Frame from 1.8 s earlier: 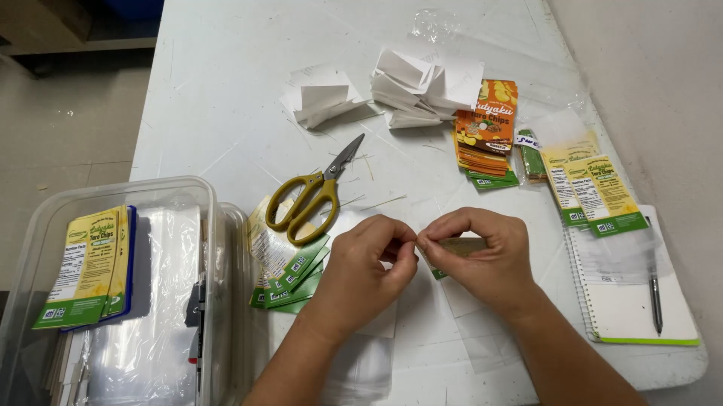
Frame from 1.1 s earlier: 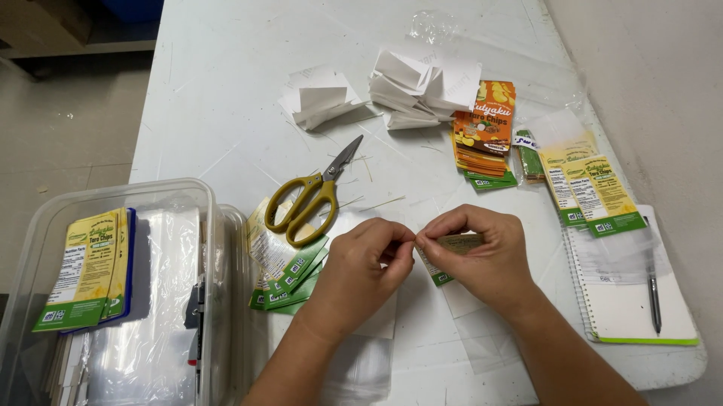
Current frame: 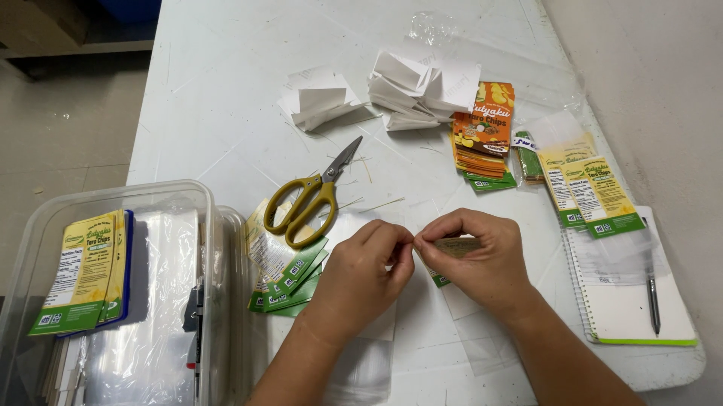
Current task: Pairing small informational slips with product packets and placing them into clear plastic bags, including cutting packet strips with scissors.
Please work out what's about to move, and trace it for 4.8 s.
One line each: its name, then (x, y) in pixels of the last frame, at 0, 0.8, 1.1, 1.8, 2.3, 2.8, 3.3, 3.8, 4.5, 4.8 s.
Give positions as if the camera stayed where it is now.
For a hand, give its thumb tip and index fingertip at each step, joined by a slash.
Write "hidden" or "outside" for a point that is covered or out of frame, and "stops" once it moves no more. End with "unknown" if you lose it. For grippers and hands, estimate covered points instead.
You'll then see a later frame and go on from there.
yellow and green sticker label: (452, 253) (450, 255) (450, 263) (438, 227) (398, 207) (401, 195) (421, 203) (463, 238) (473, 260) (473, 264)
left hand: (406, 245)/(407, 244) (405, 249)/(410, 248) (408, 255)/(414, 257) (400, 242)/(405, 245) (406, 249)/(407, 251) (403, 224)/(399, 233) (391, 213)/(398, 208) (439, 233)/(449, 224) (448, 267)/(447, 259) (451, 286)/(454, 258)
right hand: (417, 243)/(425, 241) (418, 249)/(425, 243) (418, 254)/(426, 244) (418, 237)/(466, 173) (421, 245)/(422, 202) (423, 231)/(421, 219) (429, 226)/(422, 212) (454, 233)/(452, 212) (477, 261)/(493, 227) (483, 268)/(490, 242)

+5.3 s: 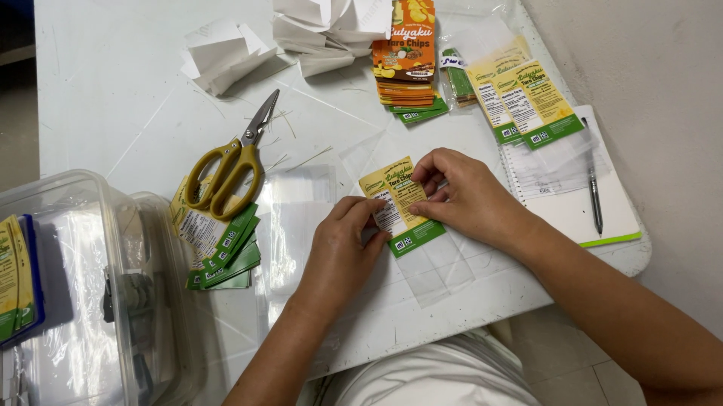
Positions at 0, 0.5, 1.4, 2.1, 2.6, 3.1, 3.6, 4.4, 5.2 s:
yellow and green sticker label: (401, 208) (401, 207) (404, 208) (401, 209) (400, 211) (403, 203) (391, 196) (386, 213) (382, 212)
white sticker backing paper: hidden hidden hidden hidden hidden hidden hidden (165, 22) (217, 45)
left hand: (382, 234)/(382, 203) (382, 236)/(382, 204) (384, 234)/(373, 192) (385, 237)/(373, 195) (382, 236)/(375, 198) (389, 255)/(385, 253) (409, 278)/(404, 279) (158, 53)/(167, 43) (286, 199)/(265, 159)
right hand: (413, 210)/(417, 181) (414, 211)/(417, 183) (414, 209)/(412, 185) (413, 208)/(407, 185) (405, 194)/(390, 176) (381, 187)/(381, 179) (376, 199)/(381, 177) (379, 245)/(384, 159) (382, 248)/(373, 146)

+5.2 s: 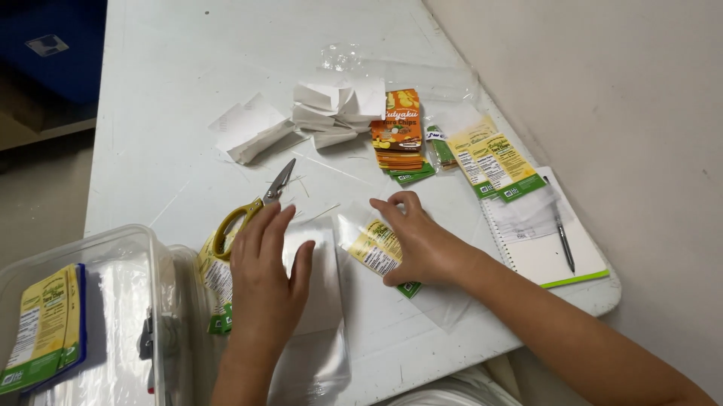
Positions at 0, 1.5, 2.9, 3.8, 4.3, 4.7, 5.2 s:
yellow-handled scissors: (255, 208) (255, 208) (255, 208) (255, 208) (265, 215) (293, 218) (342, 231)
yellow and green sticker label: (384, 255) (498, 166) stops
yellow and green sticker label: (219, 276) (219, 276) (241, 291) (349, 189) (360, 181) (375, 168) (403, 158)
clear plastic bag with label: (398, 268) (507, 178) stops
clear plastic bag with label: (316, 288) (351, 275) (398, 288) stops
left hand: (306, 243)/(291, 211) (332, 300)/(334, 309) (242, 309)/(243, 313) (299, 204)/(293, 194) (254, 235)/(246, 218) (314, 236)/(289, 206) (338, 261)/(320, 207)
right hand: (385, 287)/(374, 201) (372, 279)/(361, 234) (371, 305)/(350, 270) (311, 200)/(312, 202) (325, 192)/(331, 193) (341, 176)/(345, 179) (365, 171)/(373, 151)

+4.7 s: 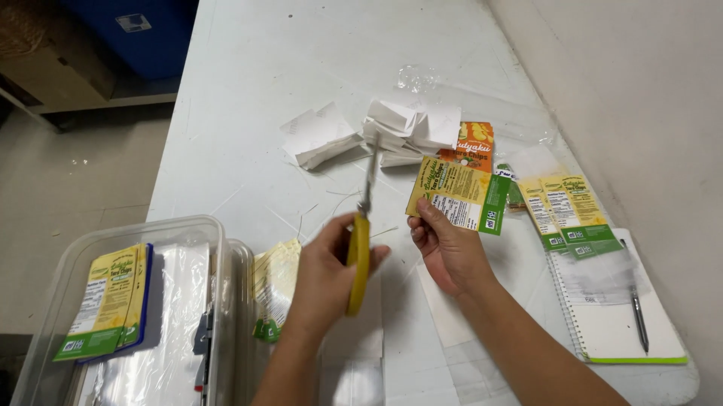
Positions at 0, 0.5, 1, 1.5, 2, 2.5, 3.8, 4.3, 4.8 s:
yellow-handled scissors: (361, 231) (405, 250) (402, 249) (402, 250) (401, 249) (402, 250) (401, 246) (399, 244) (394, 243)
yellow and green sticker label: (458, 196) (487, 190) (482, 192) (483, 192) (483, 193) (482, 194) (471, 200) (467, 201) (460, 203)
left hand: (389, 256)/(364, 220) (402, 283)/(391, 225) (399, 284)/(389, 226) (399, 282)/(390, 227) (397, 283)/(390, 228) (396, 283)/(395, 231) (397, 279)/(393, 228) (395, 277)/(394, 230) (392, 275)/(397, 235)
right hand: (421, 199)/(422, 202) (446, 198)/(454, 179) (439, 198)/(446, 175) (439, 196)/(449, 172) (438, 198)/(448, 175) (438, 198)/(447, 177) (426, 205)/(438, 181) (423, 206)/(433, 179) (414, 208)/(424, 182)

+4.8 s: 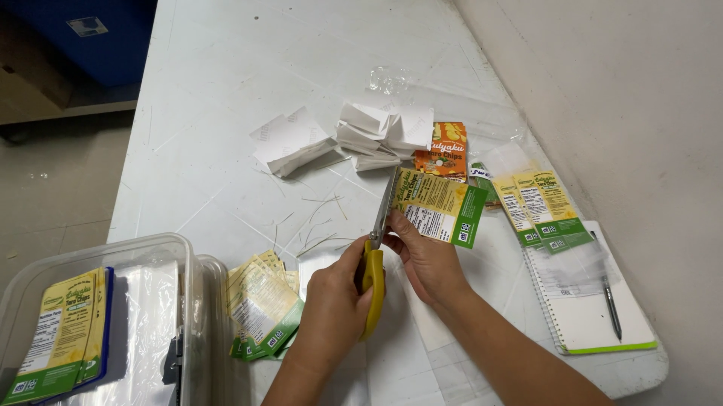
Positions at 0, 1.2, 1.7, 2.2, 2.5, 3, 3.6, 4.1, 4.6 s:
yellow-handled scissors: (374, 250) (299, 232) stops
yellow and green sticker label: (438, 208) (408, 314) (456, 344) (459, 347) (460, 345) (460, 346) (460, 346) (466, 351) (460, 348)
left hand: (373, 283)/(376, 242) (379, 273)/(389, 265) (412, 323)/(418, 319) (414, 330)/(421, 327) (416, 325)/(420, 328) (414, 332)/(418, 332) (415, 335)/(420, 340) (417, 343)/(423, 348) (411, 339)/(416, 346)
right hand: (392, 214)/(401, 186) (420, 272)/(425, 210) (418, 318)/(417, 300) (421, 327)/(421, 315) (421, 318)/(423, 315) (426, 327)/(422, 323) (427, 333)/(423, 329) (428, 343)/(425, 340) (425, 338)/(421, 313)

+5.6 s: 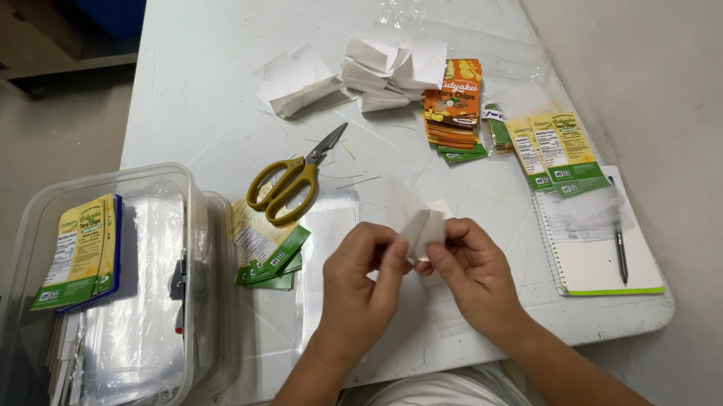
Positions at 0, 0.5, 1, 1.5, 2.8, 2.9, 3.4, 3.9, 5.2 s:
yellow and green sticker label: (423, 233) (445, 212) (448, 263) (437, 240) stops
left hand: (400, 245)/(402, 251) (440, 254)/(416, 216) (423, 263)/(433, 254) (412, 254)/(395, 243) (419, 263)/(419, 240) (417, 265)/(418, 238) (418, 263)/(411, 231) (419, 265)/(412, 232) (400, 300)/(405, 295)
right hand: (432, 251)/(429, 243) (460, 234)/(441, 208) (448, 253)/(447, 244) (449, 247)/(453, 215) (453, 252)/(451, 230) (454, 253)/(450, 229) (452, 252)/(447, 223) (452, 251)/(448, 224) (418, 220)/(428, 215)

